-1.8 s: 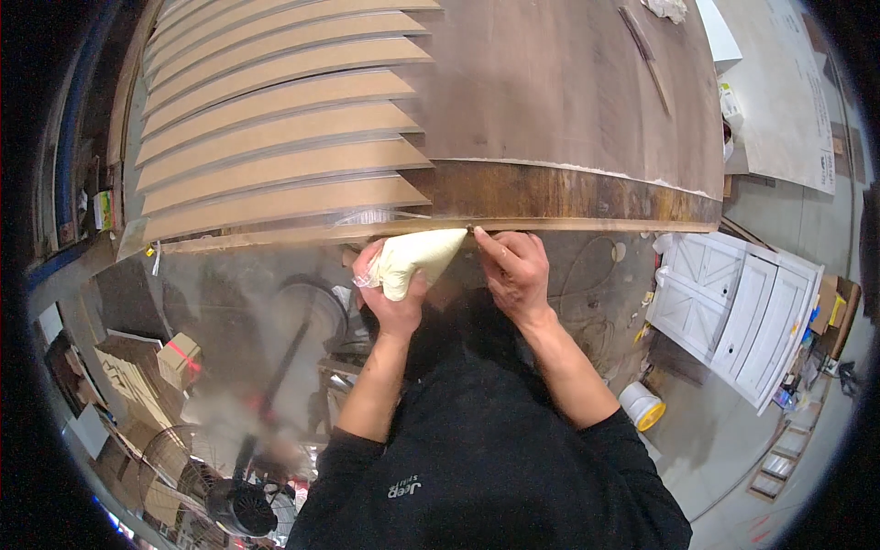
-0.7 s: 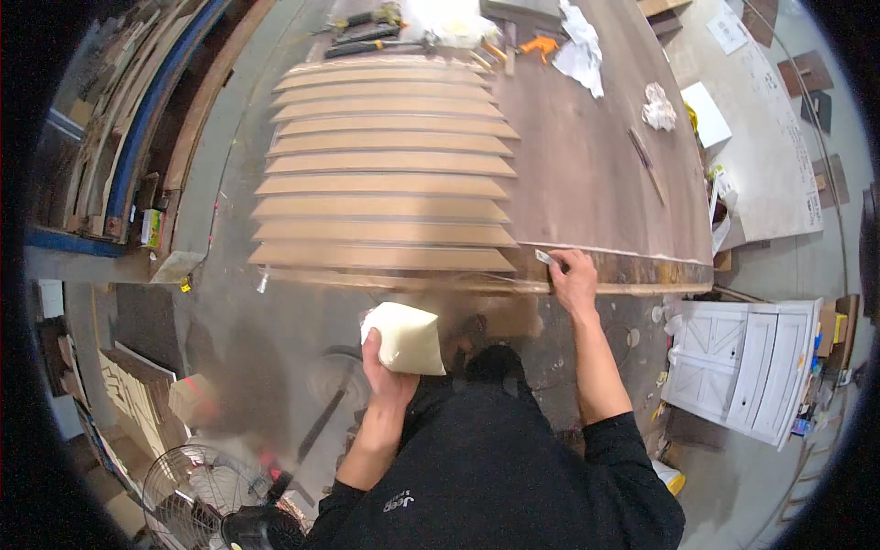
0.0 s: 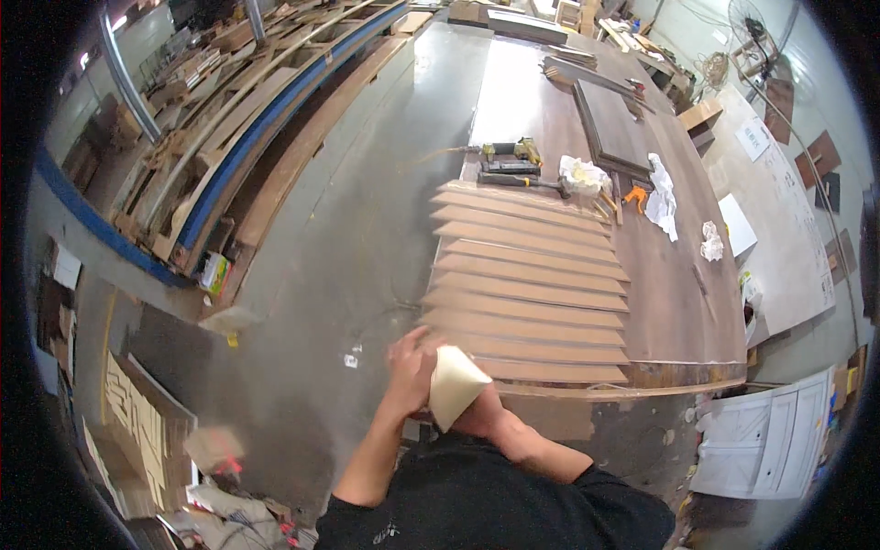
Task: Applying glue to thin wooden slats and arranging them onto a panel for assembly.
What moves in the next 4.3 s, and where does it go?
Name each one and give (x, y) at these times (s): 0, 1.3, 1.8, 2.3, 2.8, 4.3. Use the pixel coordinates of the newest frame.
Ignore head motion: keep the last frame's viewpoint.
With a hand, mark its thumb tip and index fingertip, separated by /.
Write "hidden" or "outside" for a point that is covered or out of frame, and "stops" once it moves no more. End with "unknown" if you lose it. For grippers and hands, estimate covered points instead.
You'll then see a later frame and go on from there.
plastic bag of pale yellow glue: (455, 384) (399, 148) (461, 135) (479, 176) (587, 246) (510, 229)
left hand: (435, 353)/(437, 335) (343, 132)/(361, 125) (422, 100)/(433, 103) (549, 147)/(564, 147) (555, 148)/(571, 147) (556, 147)/(574, 145)
right hand: (467, 356)/(435, 357) (413, 151)/(415, 136) (471, 145)/(486, 132) (477, 180)/(501, 191) (596, 240)/(595, 266) (518, 229)/(514, 246)

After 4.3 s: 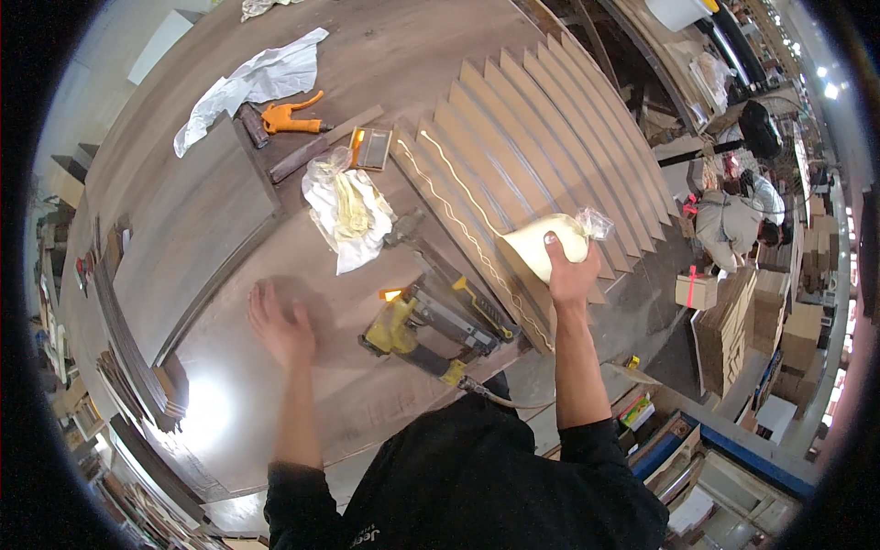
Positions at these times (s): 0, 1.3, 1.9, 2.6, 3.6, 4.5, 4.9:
plastic bag of pale yellow glue: (549, 243) (599, 342) (631, 320) (510, 127) (526, 176) (600, 300) (611, 327)
right hand: (548, 234)/(562, 224) (598, 340)/(611, 332) (670, 324)/(638, 275) (511, 115)/(527, 105) (525, 165)/(541, 155) (600, 298)/(611, 288) (611, 323)/(621, 317)

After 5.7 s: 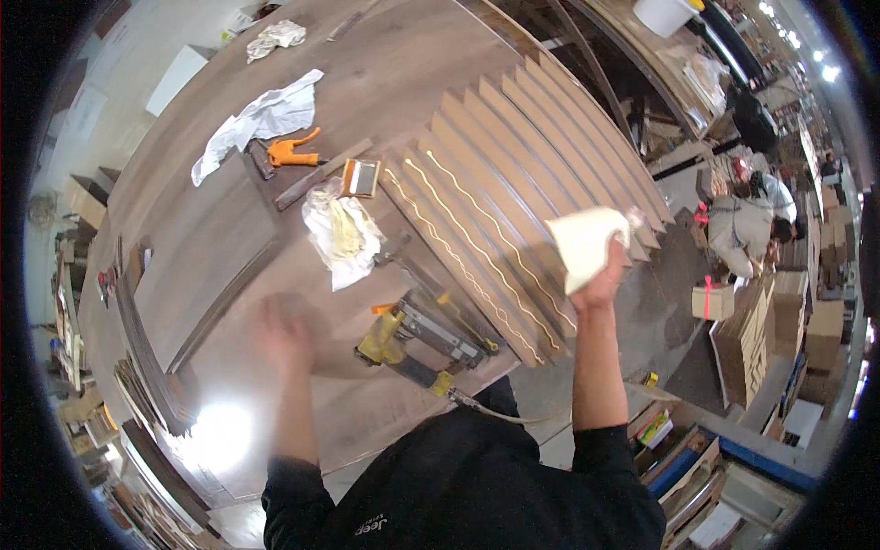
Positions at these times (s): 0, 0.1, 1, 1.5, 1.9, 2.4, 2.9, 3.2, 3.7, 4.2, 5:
plastic bag of pale yellow glue: (588, 242) (543, 201) (491, 128) (477, 120) (513, 158) (564, 226) (603, 291) (614, 316) (647, 314) (545, 149) (507, 118)
right hand: (615, 232)/(593, 212) (563, 189)/(553, 176) (487, 113)/(500, 109) (473, 107)/(488, 103) (510, 145)/(522, 138) (565, 215)/(575, 206) (606, 283)/(616, 276) (617, 312)/(626, 304) (671, 311)/(653, 291) (556, 132)/(555, 131) (503, 104)/(515, 104)

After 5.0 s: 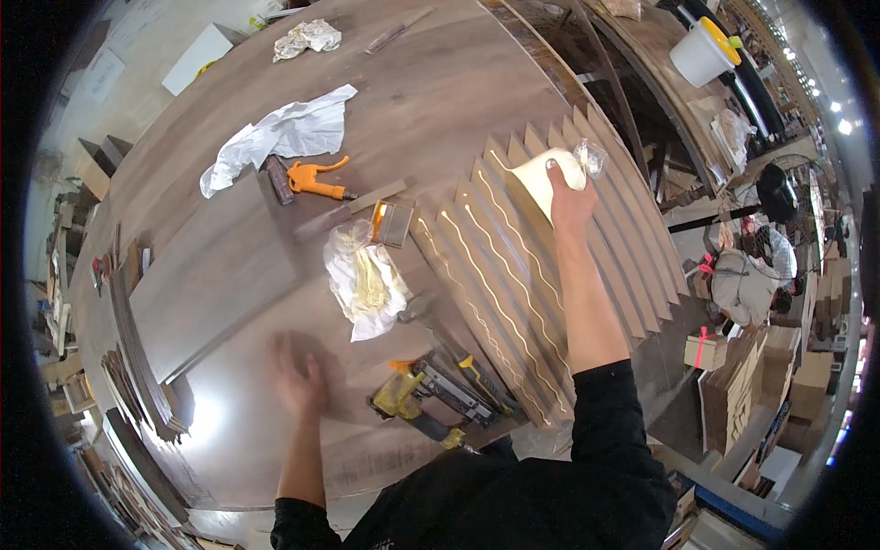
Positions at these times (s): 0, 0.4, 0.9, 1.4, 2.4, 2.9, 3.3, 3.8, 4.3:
plastic bag of pale yellow glue: (550, 177) (572, 219) (600, 286) (620, 343) (645, 403) (596, 404) (587, 401) (590, 407) (594, 409)
right hand: (550, 162)/(560, 161) (575, 208)/(581, 204) (610, 277)/(617, 271) (629, 337)/(635, 331) (671, 406)/(660, 375) (629, 396)/(606, 370) (617, 389)/(593, 368) (620, 398)/(596, 373) (624, 402)/(603, 377)

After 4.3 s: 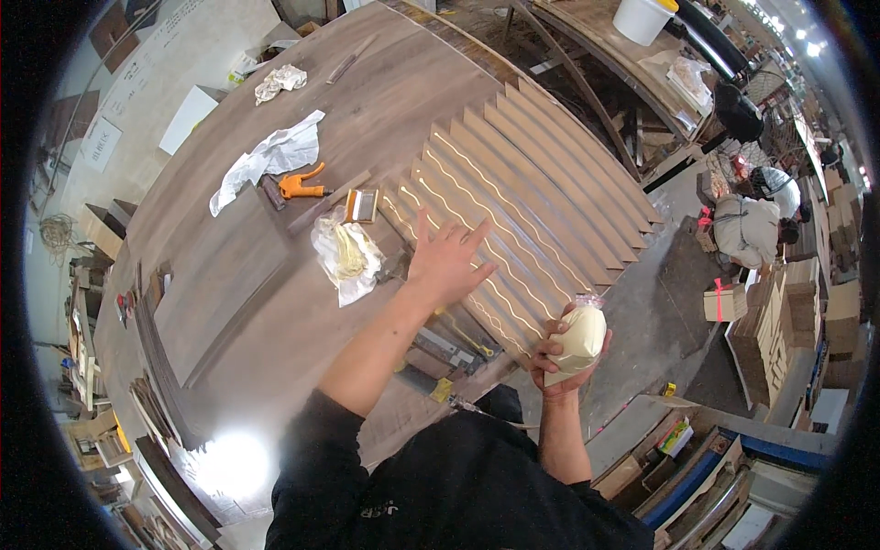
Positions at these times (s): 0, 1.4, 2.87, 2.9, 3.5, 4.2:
plastic bag of pale yellow glue: (577, 340) (493, 129) (606, 252) (607, 258) (632, 296) (604, 213)
left hand: (491, 264)/(485, 220) (344, 315)/(328, 296) (339, 313)/(323, 290) (339, 313)/(323, 290) (333, 309)/(319, 287) (342, 315)/(321, 291)
right hand: (611, 330)/(575, 302) (490, 116)/(505, 114) (611, 241)/(618, 239) (613, 246)/(621, 244) (635, 288)/(642, 286) (620, 197)/(605, 191)

